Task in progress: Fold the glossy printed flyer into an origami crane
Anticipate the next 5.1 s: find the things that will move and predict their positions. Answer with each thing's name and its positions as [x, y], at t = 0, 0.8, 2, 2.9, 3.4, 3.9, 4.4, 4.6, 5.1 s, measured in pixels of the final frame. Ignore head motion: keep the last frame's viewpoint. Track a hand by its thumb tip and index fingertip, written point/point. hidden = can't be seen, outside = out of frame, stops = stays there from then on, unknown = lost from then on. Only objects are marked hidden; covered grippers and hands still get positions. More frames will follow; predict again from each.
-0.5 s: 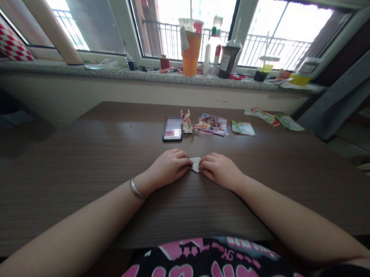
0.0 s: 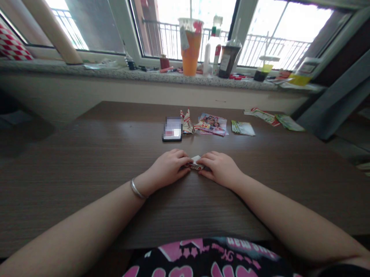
partly folded red and white printed flyer: [195, 162] [194, 165] [196, 160] [204, 159] [209, 150] [210, 148] [209, 146] [209, 146] [206, 142]
left hand: [189, 169]/[192, 164] [193, 163]/[190, 167] [197, 163]/[194, 168] [198, 170]/[205, 163] [207, 173]/[213, 159] [207, 165]/[212, 155] [207, 153]/[208, 153] [206, 148]/[204, 148] [202, 142]/[203, 136]
right hand: [199, 171]/[199, 165] [205, 168]/[201, 166] [196, 165]/[201, 171] [203, 156]/[209, 161] [209, 146]/[211, 142] [209, 138]/[211, 138] [207, 135]/[210, 137] [207, 135]/[210, 136] [210, 144]/[209, 137]

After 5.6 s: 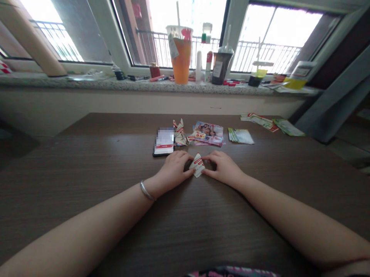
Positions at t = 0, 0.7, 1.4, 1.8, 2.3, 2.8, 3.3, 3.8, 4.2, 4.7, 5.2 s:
left hand: [195, 170]/[194, 162] [195, 171]/[195, 161] [194, 168]/[195, 168] [193, 168]/[191, 170] [192, 172]/[197, 172] [191, 172]/[198, 174] [189, 173]/[185, 177] [193, 174]/[197, 173] [193, 171]/[197, 164] [194, 172]/[194, 159] [192, 166]/[197, 156]
right hand: [203, 171]/[201, 160] [203, 170]/[201, 160] [204, 169]/[201, 167] [202, 167]/[203, 167] [206, 170]/[201, 171] [207, 172]/[201, 174] [208, 173]/[204, 175] [202, 174]/[202, 171] [203, 173]/[199, 164] [204, 172]/[198, 160] [206, 170]/[200, 160]

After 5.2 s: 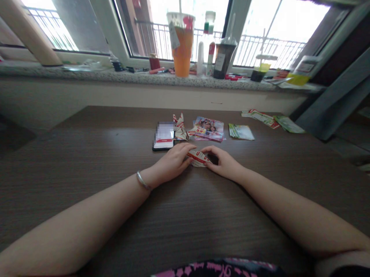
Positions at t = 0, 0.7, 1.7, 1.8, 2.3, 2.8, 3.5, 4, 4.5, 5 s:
left hand: [192, 159]/[197, 149] [192, 162]/[199, 162] [194, 166]/[196, 166] [194, 166]/[195, 166] [195, 163]/[193, 163] [196, 161]/[196, 148] [192, 158]/[197, 158] [193, 162]/[198, 161] [193, 163]/[199, 163] [193, 164]/[197, 164]
right hand: [206, 163]/[200, 154] [209, 164]/[202, 163] [206, 163]/[203, 163] [206, 162]/[203, 163] [202, 159]/[203, 155] [201, 162]/[200, 151] [204, 159]/[201, 157] [204, 160]/[201, 160] [206, 162]/[200, 163] [207, 163]/[203, 164]

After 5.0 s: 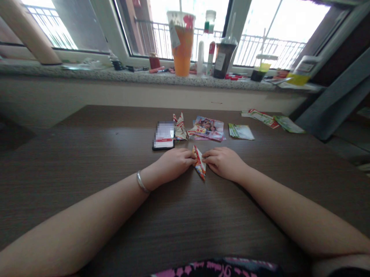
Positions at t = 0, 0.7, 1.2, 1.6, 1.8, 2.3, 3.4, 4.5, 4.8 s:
right hand: [207, 163]/[203, 163] [203, 168]/[204, 160] [205, 164]/[200, 150] [204, 163]/[197, 155] [202, 166]/[198, 161] [202, 166]/[202, 165] [199, 168]/[202, 166] [201, 166]/[205, 168] [200, 164]/[207, 166]

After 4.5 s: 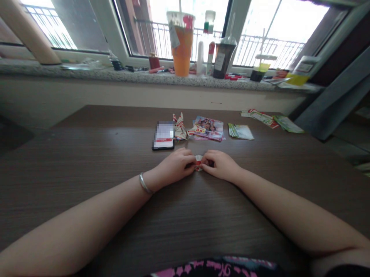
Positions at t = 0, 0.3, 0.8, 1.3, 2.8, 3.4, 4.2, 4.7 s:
left hand: [196, 166]/[195, 167] [195, 165]/[192, 166] [197, 163]/[190, 165] [196, 163]/[189, 164] [192, 166]/[197, 168] [187, 168]/[189, 170] [182, 166]/[189, 171] [193, 169]/[193, 167]
right hand: [201, 166]/[205, 167] [200, 164]/[207, 165] [202, 163]/[207, 166] [202, 164]/[206, 165] [206, 168]/[203, 170] [207, 168]/[206, 170] [208, 169]/[206, 170] [209, 162]/[210, 168]

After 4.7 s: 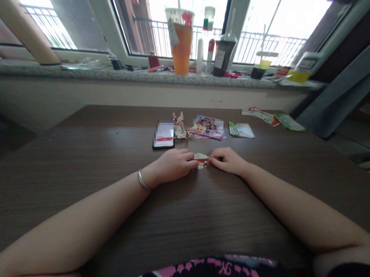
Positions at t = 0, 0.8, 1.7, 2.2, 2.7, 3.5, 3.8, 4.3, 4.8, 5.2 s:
left hand: [193, 167]/[193, 166] [189, 159]/[194, 160] [195, 163]/[198, 161] [196, 166]/[193, 163] [194, 167]/[194, 166] [196, 167]/[195, 167] [193, 168]/[198, 167] stops
right hand: [209, 160]/[210, 166] [208, 162]/[205, 166] [206, 168]/[202, 166] [202, 169]/[202, 164] [201, 170]/[201, 165] [202, 164]/[202, 165] [202, 163]/[202, 165] [203, 162]/[203, 164] [204, 161]/[208, 163] [204, 161]/[209, 164]

